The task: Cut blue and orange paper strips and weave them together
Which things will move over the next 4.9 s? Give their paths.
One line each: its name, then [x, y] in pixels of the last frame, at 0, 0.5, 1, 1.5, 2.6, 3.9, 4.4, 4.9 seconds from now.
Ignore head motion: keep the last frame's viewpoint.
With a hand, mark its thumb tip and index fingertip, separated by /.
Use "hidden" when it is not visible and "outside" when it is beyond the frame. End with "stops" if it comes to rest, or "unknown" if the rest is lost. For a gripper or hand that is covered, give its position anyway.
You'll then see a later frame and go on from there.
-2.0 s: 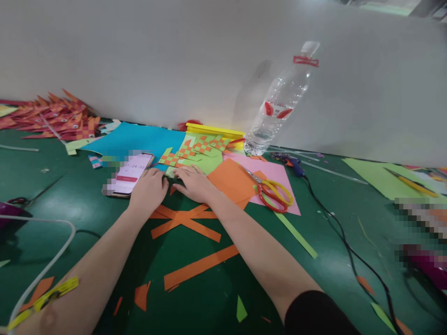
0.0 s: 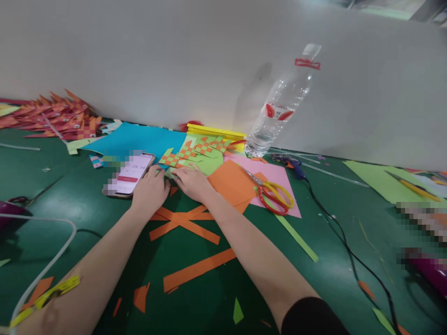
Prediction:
blue paper sheet: [151, 144] [151, 144] [151, 144] [151, 144] [151, 147] [168, 146] [201, 140] [228, 159]
green and orange woven paper piece: [196, 150] [197, 147] [200, 146] [200, 147] [209, 144] [232, 155] stops
right hand: [174, 178]/[171, 175] [165, 165]/[164, 169] [165, 163]/[165, 167] [158, 161]/[163, 163] [178, 152]/[178, 156] [219, 136]/[215, 137] [253, 120]/[249, 119] [293, 149]/[294, 151]

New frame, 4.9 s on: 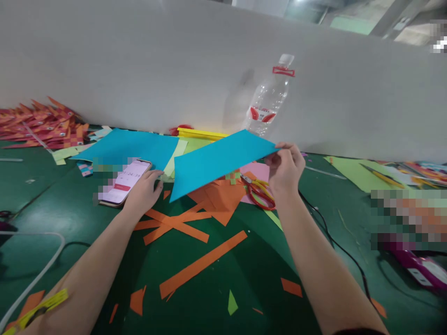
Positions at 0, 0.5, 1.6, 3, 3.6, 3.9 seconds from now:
blue paper sheet: [218, 160] [221, 211] [221, 220] [218, 221] [221, 220] [221, 220]
green and orange woven paper piece: [221, 156] [221, 156] [205, 149] [180, 150] stops
left hand: [163, 181]/[166, 174] [180, 188]/[182, 176] [194, 205]/[197, 205] [190, 198]/[191, 198] [190, 204]/[186, 186] [190, 203]/[186, 184]
right hand: [276, 149]/[277, 150] [289, 220]/[290, 232] [201, 130]/[201, 139] [224, 189]/[221, 192] [239, 200]/[234, 199] [239, 200]/[233, 198]

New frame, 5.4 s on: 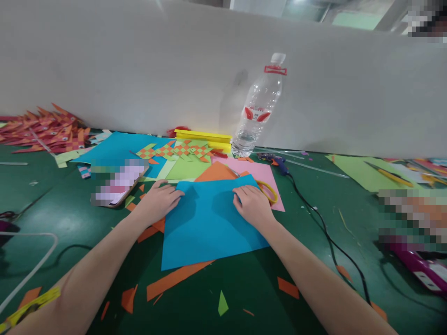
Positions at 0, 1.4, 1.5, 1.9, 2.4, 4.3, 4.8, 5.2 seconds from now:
blue paper sheet: [213, 220] [213, 220] [213, 220] [213, 220] [213, 220] [195, 230] [196, 219] [207, 199]
left hand: [180, 197]/[183, 197] [181, 198]/[184, 197] [180, 199]/[183, 197] [180, 199]/[183, 196] [181, 199]/[184, 196] [178, 185]/[179, 188] [178, 187]/[179, 186] [185, 190]/[188, 194]
right hand: [236, 195]/[233, 193] [235, 197]/[233, 197] [234, 197]/[233, 197] [234, 197]/[234, 198] [234, 197]/[234, 198] [222, 267]/[196, 223] [217, 226]/[219, 188] [222, 209]/[220, 197]

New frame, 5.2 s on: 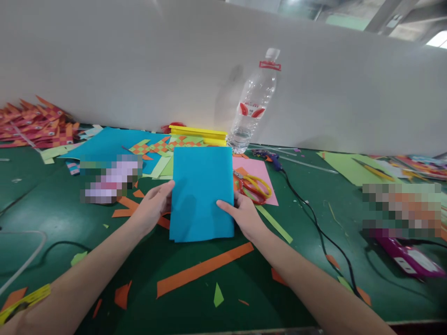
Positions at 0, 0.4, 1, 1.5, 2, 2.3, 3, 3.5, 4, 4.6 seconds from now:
blue paper sheet: [203, 194] [212, 181] [210, 182] [213, 182] [212, 179] [212, 178] [211, 179] [210, 180] [213, 180] [212, 176]
left hand: [180, 184]/[183, 189] [195, 202]/[194, 204] [190, 200]/[187, 193] [186, 193]/[182, 174] [185, 191]/[181, 172] [185, 191]/[183, 173] [184, 191]/[181, 172] [184, 191]/[181, 172] [184, 190]/[184, 173] [181, 182]/[182, 173]
right hand: [217, 202]/[215, 192] [225, 195]/[223, 183] [223, 195]/[220, 184] [220, 199]/[217, 190] [218, 204]/[214, 191] [217, 206]/[212, 195] [216, 204]/[212, 191] [216, 201]/[213, 189] [217, 201]/[213, 189] [221, 198]/[218, 186]

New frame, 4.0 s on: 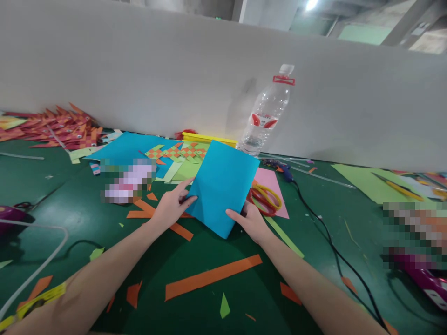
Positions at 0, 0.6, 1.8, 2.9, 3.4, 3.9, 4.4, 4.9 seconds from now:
blue paper sheet: [223, 188] [223, 184] [224, 184] [228, 181] [228, 183] [228, 174] [227, 174] [220, 174]
left hand: [195, 196]/[195, 179] [193, 188]/[193, 179] [190, 185]/[185, 203] [197, 195]/[182, 205] [197, 196]/[183, 208] [194, 196]/[183, 210] [196, 197]/[187, 210] [194, 196]/[184, 209]
right hand: [227, 210]/[222, 196] [230, 207]/[227, 194] [232, 205]/[228, 193] [232, 206]/[229, 192] [233, 208]/[229, 196] [231, 208]/[228, 209] [231, 206]/[229, 209] [231, 206]/[227, 205]

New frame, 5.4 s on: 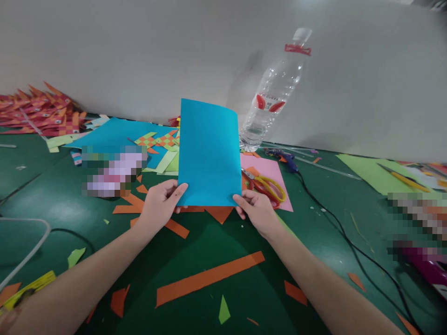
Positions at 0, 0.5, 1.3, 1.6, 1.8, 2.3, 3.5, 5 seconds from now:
blue paper sheet: [210, 154] [210, 155] [226, 180] [225, 184] [223, 188] [227, 198] [227, 206] [214, 159]
left hand: [186, 186]/[177, 201] [187, 186]/[175, 200] [194, 197]/[178, 206] [194, 198]/[177, 206] [192, 199]/[174, 207] [193, 204]/[173, 209] [196, 206]/[175, 211] [182, 187]/[171, 199]
right hand: [232, 195]/[237, 205] [240, 190]/[239, 204] [238, 201]/[233, 188] [244, 190]/[240, 199] [249, 188]/[242, 195] [245, 189]/[245, 191] [271, 180]/[262, 187] [224, 212]/[224, 212]

